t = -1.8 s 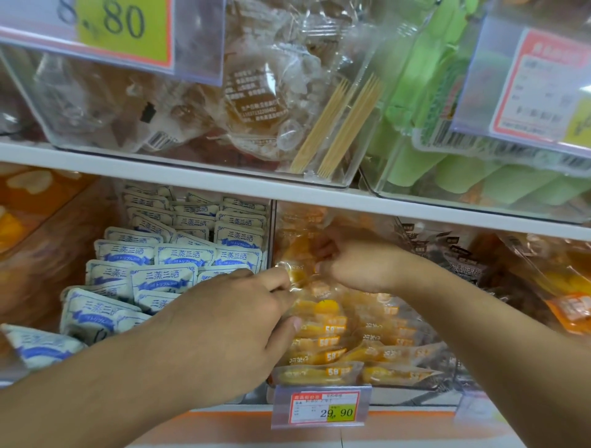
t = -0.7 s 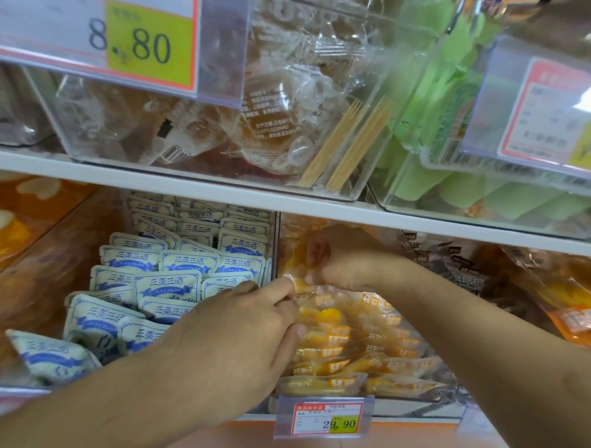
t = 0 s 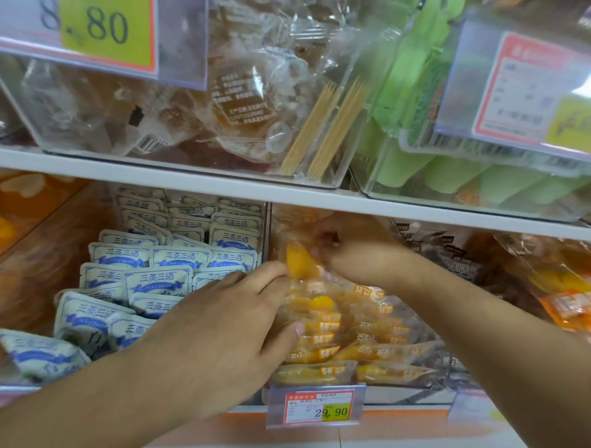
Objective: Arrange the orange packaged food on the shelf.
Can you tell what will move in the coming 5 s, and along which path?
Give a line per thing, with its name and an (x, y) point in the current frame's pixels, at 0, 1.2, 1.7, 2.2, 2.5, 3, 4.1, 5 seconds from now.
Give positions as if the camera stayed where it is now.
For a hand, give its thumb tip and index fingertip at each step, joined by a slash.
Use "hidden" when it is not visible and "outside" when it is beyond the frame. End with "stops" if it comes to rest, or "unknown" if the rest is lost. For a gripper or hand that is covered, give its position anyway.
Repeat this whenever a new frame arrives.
orange dried mango packet: hidden (316, 361) (316, 361) (330, 345) (322, 316) hidden hidden hidden
left hand: (315, 320)/(309, 277) (323, 363)/(315, 280) (354, 349)/(362, 282) (362, 322)/(361, 324) (319, 282)/(330, 293) (370, 384)/(360, 318) (335, 275)/(328, 278) (337, 270)/(343, 272)
right hand: (313, 249)/(310, 249) (315, 283)/(312, 259) (365, 336)/(358, 311) (383, 312)/(383, 322) (375, 329)/(373, 295) (429, 333)/(422, 337) (420, 308)/(397, 300) (406, 309)/(384, 290)

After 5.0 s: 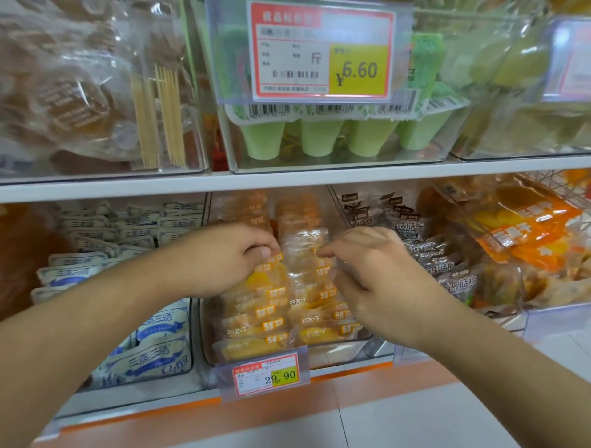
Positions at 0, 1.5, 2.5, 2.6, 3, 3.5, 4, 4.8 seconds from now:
left hand: (272, 249)/(282, 249) (299, 244)/(291, 229) (323, 244)/(319, 244) (322, 242)/(320, 245) (316, 238)/(316, 247) (307, 234)/(307, 230) (304, 238)/(301, 237) (303, 228)/(295, 226)
right hand: (336, 272)/(319, 259) (337, 281)/(329, 248) (341, 330)/(317, 261) (338, 340)/(317, 259) (331, 336)/(322, 260) (326, 329)/(322, 274) (331, 329)/(335, 292) (341, 313)/(310, 264)

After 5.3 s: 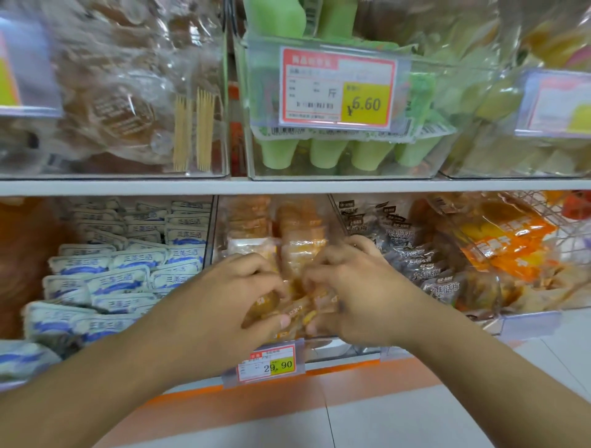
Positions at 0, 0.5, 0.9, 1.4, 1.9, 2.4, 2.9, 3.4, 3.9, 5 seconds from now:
left hand: (293, 318)/(291, 296) (275, 322)/(281, 289) (267, 330)/(273, 273) (233, 319)/(213, 222) (232, 317)/(209, 226) (233, 314)/(208, 226) (234, 318)/(206, 223) (233, 316)/(207, 221) (233, 311)/(208, 223) (231, 312)/(214, 223)
right hand: (306, 330)/(306, 292) (305, 317)/(316, 272) (301, 315)/(295, 258) (264, 283)/(260, 260) (236, 249)/(241, 259) (246, 250)/(243, 240) (242, 267)/(241, 254) (234, 272)/(251, 264) (235, 261)/(238, 245) (245, 274)/(251, 251)

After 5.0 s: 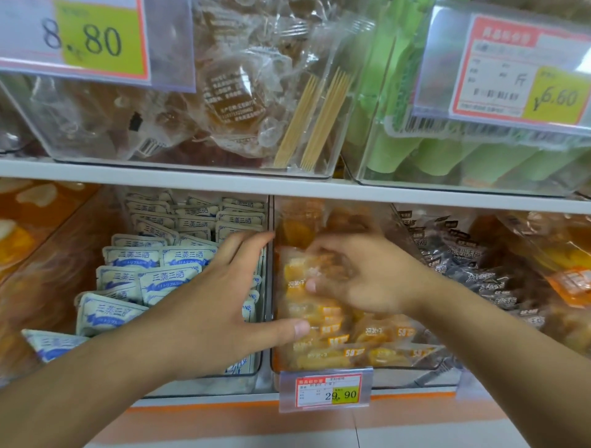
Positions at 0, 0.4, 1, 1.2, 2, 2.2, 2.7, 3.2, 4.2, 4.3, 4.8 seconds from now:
orange dried mango packet: hidden hidden hidden hidden (314, 253) (311, 251) (332, 262) (368, 254) hidden hidden hidden
left hand: (309, 332)/(282, 227) (317, 308)/(310, 268) (302, 319)/(307, 238) (304, 316)/(303, 235) (316, 338)/(319, 274) (318, 342)/(317, 257) (317, 335)/(312, 245) (319, 333)/(314, 244) (335, 342)/(338, 286) (330, 343)/(337, 286) (326, 346)/(328, 296)
right hand: (306, 284)/(310, 258) (323, 297)/(307, 273) (332, 281)/(318, 236) (325, 284)/(316, 229) (364, 283)/(350, 262) (353, 265)/(331, 258) (347, 235)/(340, 236) (395, 228)/(370, 222) (423, 338)/(398, 320) (422, 335)/(404, 337) (412, 346)/(394, 328)

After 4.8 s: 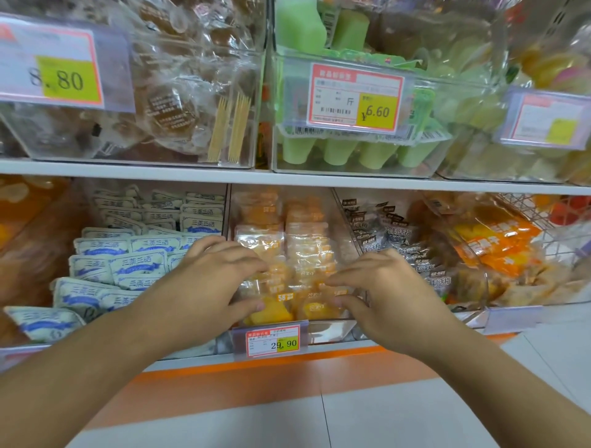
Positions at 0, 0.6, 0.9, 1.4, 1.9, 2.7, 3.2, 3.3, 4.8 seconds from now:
left hand: (268, 304)/(273, 267) (278, 293)/(279, 263) (303, 247)/(303, 240) (328, 224)/(316, 224) (333, 267)/(331, 249) (296, 234)/(303, 218) (253, 316)/(264, 267) (254, 302)/(254, 233) (245, 312)/(227, 230)
right hand: (338, 301)/(326, 290) (339, 285)/(329, 270) (360, 280)/(350, 254) (358, 275)/(351, 251) (358, 274)/(350, 250) (354, 273)/(349, 245) (320, 296)/(313, 258) (304, 276)/(302, 236) (253, 272)/(259, 260)

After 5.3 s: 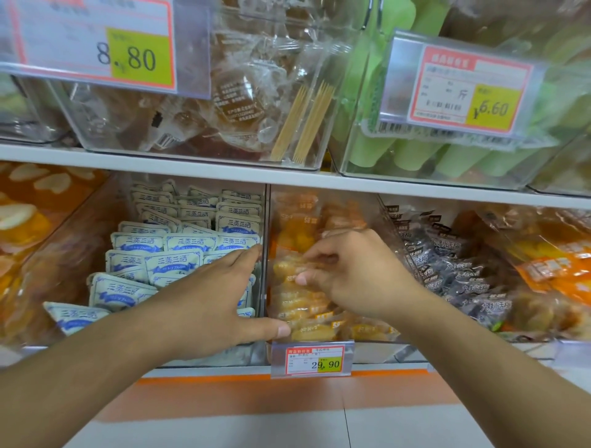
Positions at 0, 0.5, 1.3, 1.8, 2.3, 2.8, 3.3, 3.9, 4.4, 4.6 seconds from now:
orange dried mango packet: (295, 236) (295, 236) (295, 236) (283, 239) (280, 238) (278, 238) (290, 235) (318, 236) (382, 256) (382, 277)
left hand: (290, 330)/(266, 237) (288, 336)/(265, 233) (301, 321)/(312, 251) unknown
right hand: (293, 276)/(303, 260) (311, 285)/(301, 268) (301, 239)/(287, 246) (296, 261)/(282, 256) (288, 263)/(278, 260) (301, 244)/(284, 254) (306, 222)/(299, 217) (359, 234)/(350, 225) (418, 240)/(425, 227) (412, 254)/(412, 232)

